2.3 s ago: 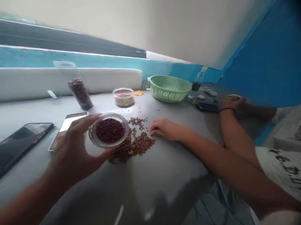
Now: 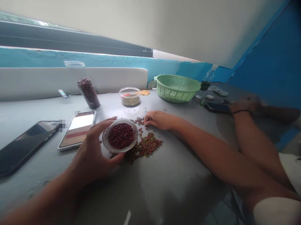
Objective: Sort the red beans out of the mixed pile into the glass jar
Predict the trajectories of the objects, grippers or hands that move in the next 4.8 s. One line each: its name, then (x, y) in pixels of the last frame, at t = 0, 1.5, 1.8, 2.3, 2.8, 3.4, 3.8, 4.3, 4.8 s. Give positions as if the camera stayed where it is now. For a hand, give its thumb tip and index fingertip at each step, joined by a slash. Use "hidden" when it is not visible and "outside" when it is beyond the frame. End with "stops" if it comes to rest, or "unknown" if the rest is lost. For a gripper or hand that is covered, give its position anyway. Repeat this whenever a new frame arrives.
right hand: (146, 124)/(146, 126) (144, 118)/(140, 117) (143, 118)/(139, 117) (142, 118)/(139, 117) (142, 114)/(139, 110) (139, 113)/(137, 109) (123, 143)/(121, 143) (132, 128)/(129, 127) (132, 128)/(130, 128)

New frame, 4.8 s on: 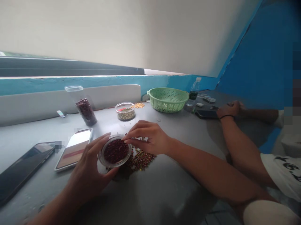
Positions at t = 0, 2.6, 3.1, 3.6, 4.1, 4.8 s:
glass jar of red beans: (115, 152) hidden hidden (57, 192) stops
right hand: (125, 144)/(124, 144) (135, 129)/(133, 122) (134, 130)/(133, 122) (139, 134)/(135, 120) (153, 138)/(138, 117) (152, 141)/(135, 118)

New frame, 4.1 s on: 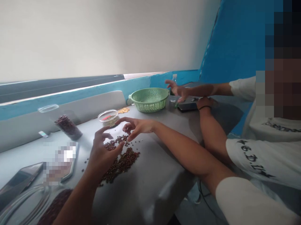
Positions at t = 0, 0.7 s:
left hand: (124, 141)/(111, 130) (119, 137)/(104, 128)

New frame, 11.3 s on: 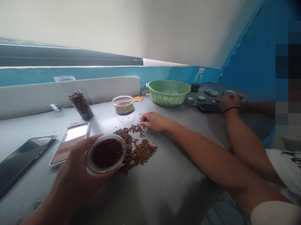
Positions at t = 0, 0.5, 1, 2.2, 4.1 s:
glass jar of red beans: (106, 154) hidden hidden (104, 147) hidden
right hand: (140, 124)/(142, 125) (122, 139)/(118, 138) (140, 159)/(134, 158) (138, 159)/(135, 160) (118, 166)/(105, 173)

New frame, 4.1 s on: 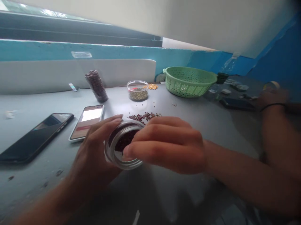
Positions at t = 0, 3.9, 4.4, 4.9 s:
right hand: (139, 151)/(125, 157) (148, 142)/(147, 141) (155, 134)/(151, 135) (149, 136)/(147, 138)

